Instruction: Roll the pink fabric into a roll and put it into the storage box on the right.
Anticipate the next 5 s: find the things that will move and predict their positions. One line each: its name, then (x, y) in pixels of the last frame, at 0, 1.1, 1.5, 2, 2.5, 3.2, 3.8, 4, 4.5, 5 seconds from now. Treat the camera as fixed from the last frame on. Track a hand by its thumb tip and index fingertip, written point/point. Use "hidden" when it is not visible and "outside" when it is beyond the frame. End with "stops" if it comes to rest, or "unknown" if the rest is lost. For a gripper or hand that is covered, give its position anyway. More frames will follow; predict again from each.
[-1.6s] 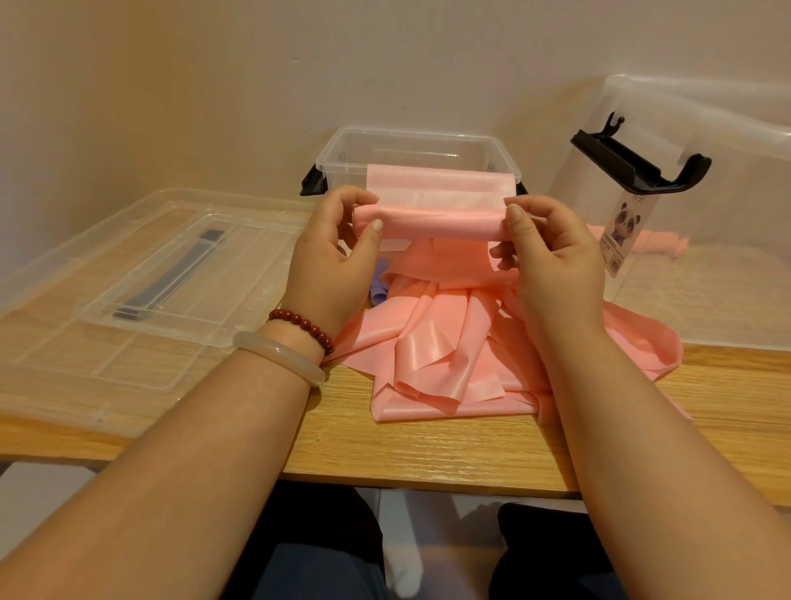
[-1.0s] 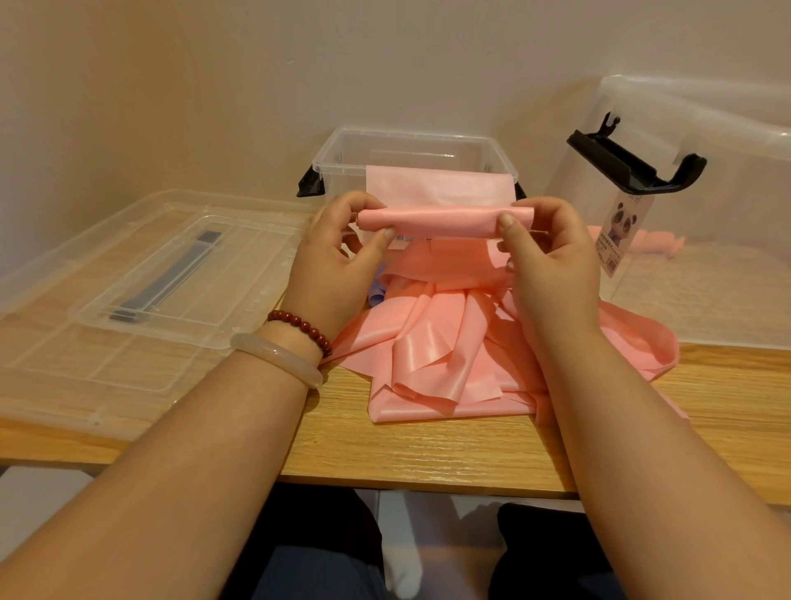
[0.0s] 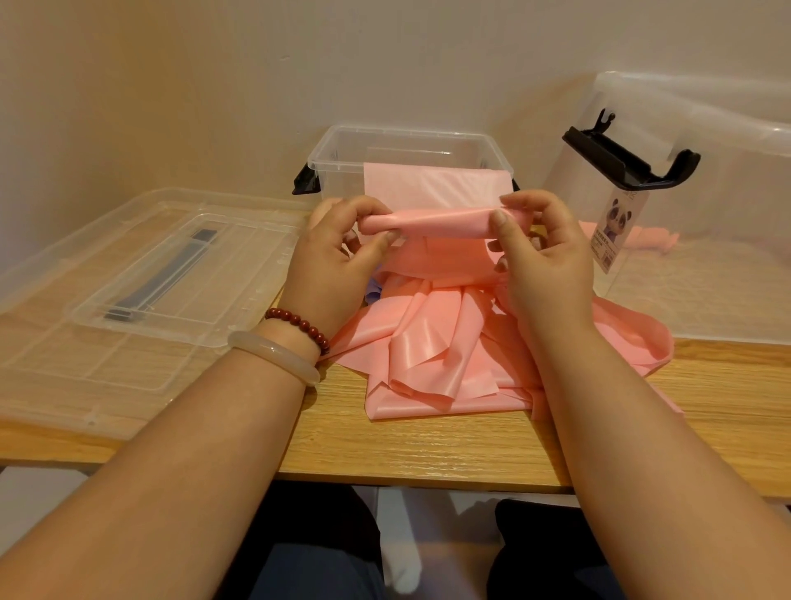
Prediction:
left hand: (391, 228)/(392, 217) (382, 219)/(381, 203) (377, 216)/(372, 205) (377, 214)/(370, 184) (376, 214)/(378, 193) (373, 223)/(371, 202) (366, 209)/(363, 205) (371, 212)/(358, 187) (372, 219)/(370, 192) (370, 214)/(367, 198)
right hand: (500, 212)/(503, 197) (503, 228)/(502, 198) (508, 210)/(508, 192) (502, 210)/(518, 184) (500, 224)/(509, 188) (506, 211)/(507, 190) (499, 209)/(508, 196) (505, 208)/(503, 199) (494, 211)/(513, 183) (495, 214)/(508, 176)

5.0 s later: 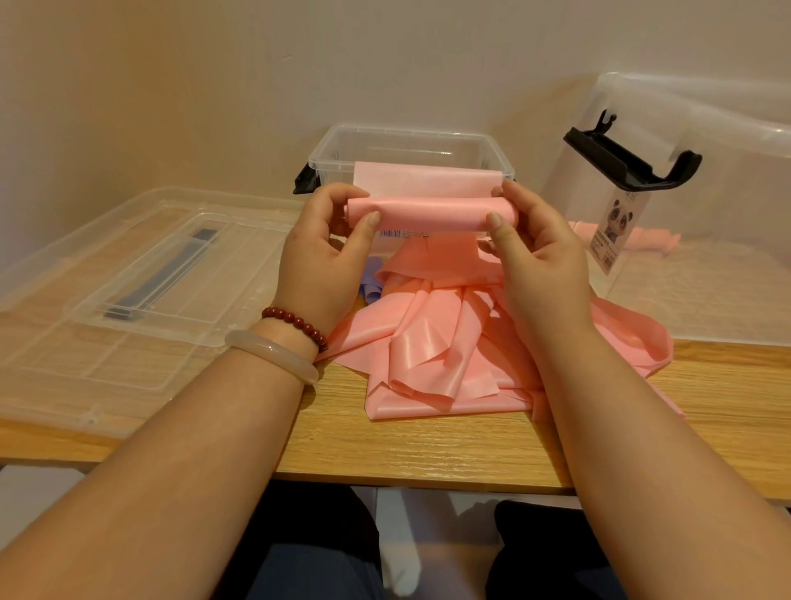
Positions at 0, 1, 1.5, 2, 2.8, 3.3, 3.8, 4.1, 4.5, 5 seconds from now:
left hand: (371, 214)/(368, 197) (375, 211)/(372, 193) (370, 208)/(370, 190) (353, 211)/(369, 192) (368, 210)/(370, 188) (381, 220)/(378, 192) (380, 208)/(378, 195) (387, 220)/(377, 195) (381, 217)/(376, 198) (387, 225)/(380, 196)
right hand: (497, 214)/(510, 176) (508, 207)/(501, 193) (514, 207)/(513, 189) (497, 211)/(500, 189) (477, 221)/(503, 181) (495, 205)/(505, 198) (494, 213)/(513, 186) (500, 202)/(512, 204) (494, 214)/(514, 182) (508, 208)/(516, 189)

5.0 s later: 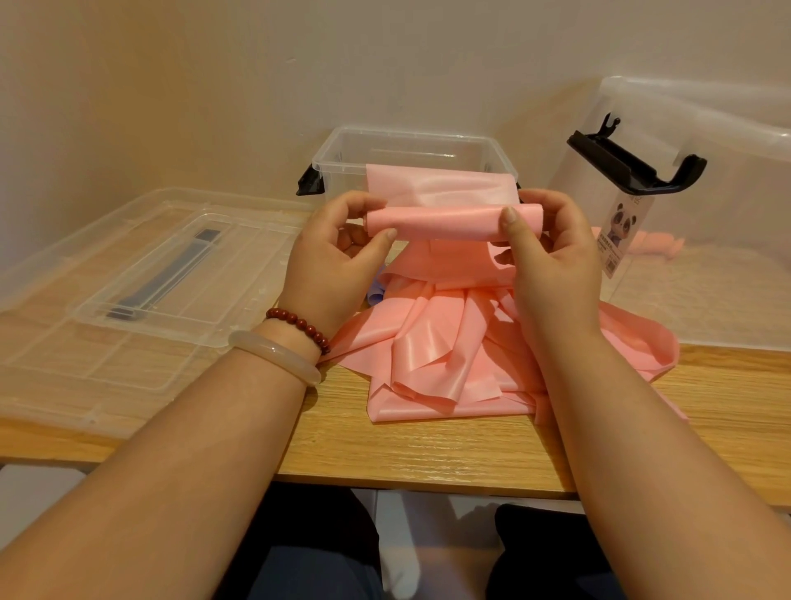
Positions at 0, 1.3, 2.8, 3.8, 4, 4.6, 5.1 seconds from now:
pink fabric strip: (449, 215) (443, 210) (443, 236) (427, 239) (434, 239) (445, 238) (434, 233)
left hand: (391, 227)/(384, 197) (381, 214)/(373, 192) (383, 213)/(385, 211) (372, 203)/(367, 202) (376, 205)/(373, 192) (386, 218)/(386, 202) (373, 207)/(369, 184)
right hand: (512, 210)/(520, 191) (502, 215)/(514, 187) (509, 205)/(509, 195) (485, 225)/(505, 184) (495, 217)/(502, 199) (518, 202)/(511, 207) (487, 220)/(495, 196)

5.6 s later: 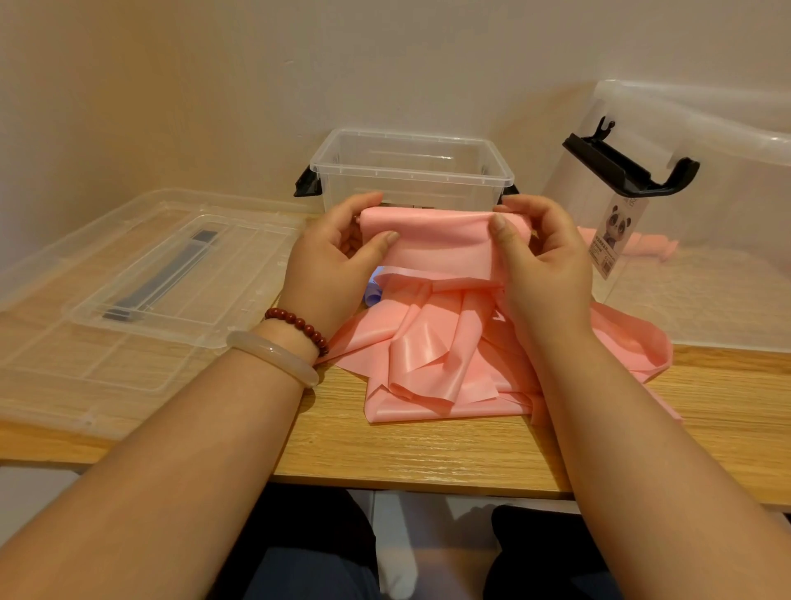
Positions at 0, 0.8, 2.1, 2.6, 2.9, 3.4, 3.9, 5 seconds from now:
pink fabric strip: (442, 239) (439, 231) (436, 235) (423, 229) (418, 226) (435, 193) (436, 70) outside
left hand: (387, 232)/(379, 191) (383, 216)/(369, 179) (386, 222)/(398, 201) (380, 226)/(382, 198) (383, 225)/(379, 192) (396, 190)/(386, 155) (397, 86)/(390, 58) outside
right hand: (498, 215)/(501, 199) (495, 216)/(500, 210) (488, 221)/(483, 218) (472, 241)/(469, 202) (472, 235)/(460, 215) (503, 216)/(481, 204) (501, 101)/(483, 89) (790, 16)/outside

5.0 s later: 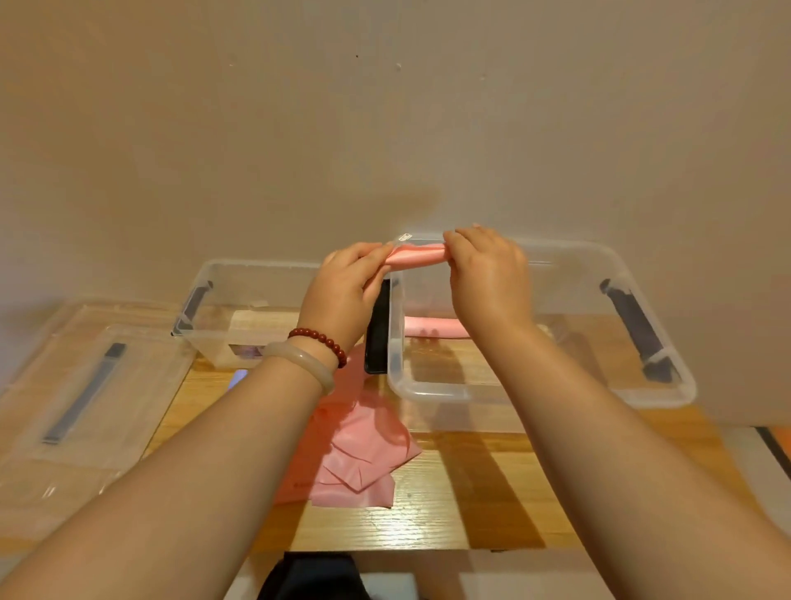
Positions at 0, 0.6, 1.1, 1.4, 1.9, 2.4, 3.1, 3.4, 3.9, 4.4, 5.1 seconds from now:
pink fabric strip: (415, 256) (434, 251) (437, 305) (427, 322) (424, 335) (425, 335) (421, 335) (420, 334) (440, 343) stops
left hand: (381, 266)/(390, 243) (417, 250)/(422, 231) (432, 256)/(424, 236) (413, 255)/(418, 232) (409, 255)/(418, 235) (408, 256)/(418, 234) (408, 254)/(419, 234) (409, 255)/(419, 235) (421, 251)/(423, 232) (384, 247)/(387, 233) (290, 298)/(292, 278)
right hand: (461, 265)/(448, 244) (463, 262)/(459, 261) (458, 299)/(447, 300) (458, 319)/(449, 320) (454, 329)/(442, 326) (453, 324)/(441, 322) (445, 330)/(438, 326) (443, 330)/(435, 325) (435, 293)/(439, 298) (400, 250)/(404, 267) (310, 300)/(313, 299)

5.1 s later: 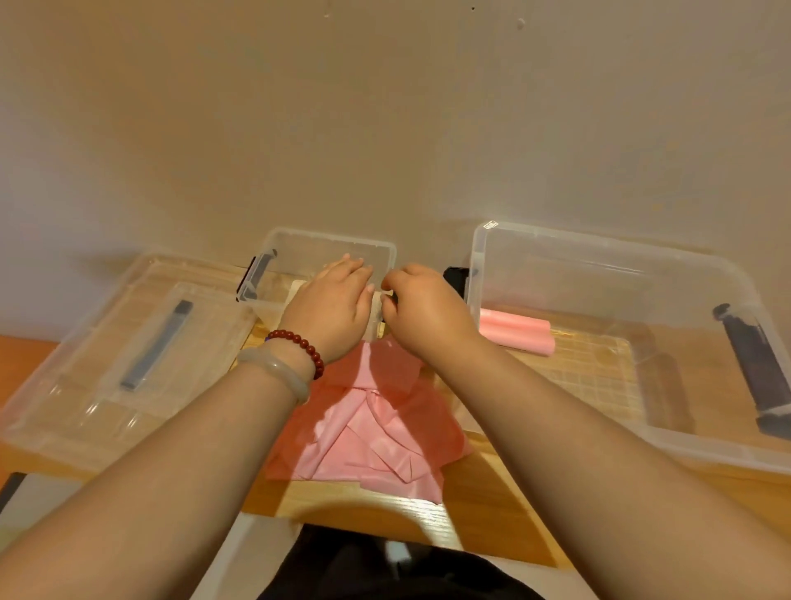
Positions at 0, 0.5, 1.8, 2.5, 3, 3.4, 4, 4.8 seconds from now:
pink fabric strip: (377, 367) (377, 367) hidden (400, 331) (368, 320) (369, 342) (371, 345) (351, 299)
left hand: (366, 283)/(367, 260) (317, 273)/(326, 260) (315, 386)/(327, 347) (316, 390)/(331, 360) (303, 384)/(319, 349) (287, 390)/(310, 377) (318, 409)/(323, 395) (264, 320)/(278, 316)
right hand: (386, 287)/(388, 285) (334, 284)/(340, 284) (330, 380)/(342, 347) (333, 396)/(338, 377) (337, 374)/(332, 354) (335, 397)/(354, 367) (345, 402)/(342, 391) (350, 342)/(331, 326)

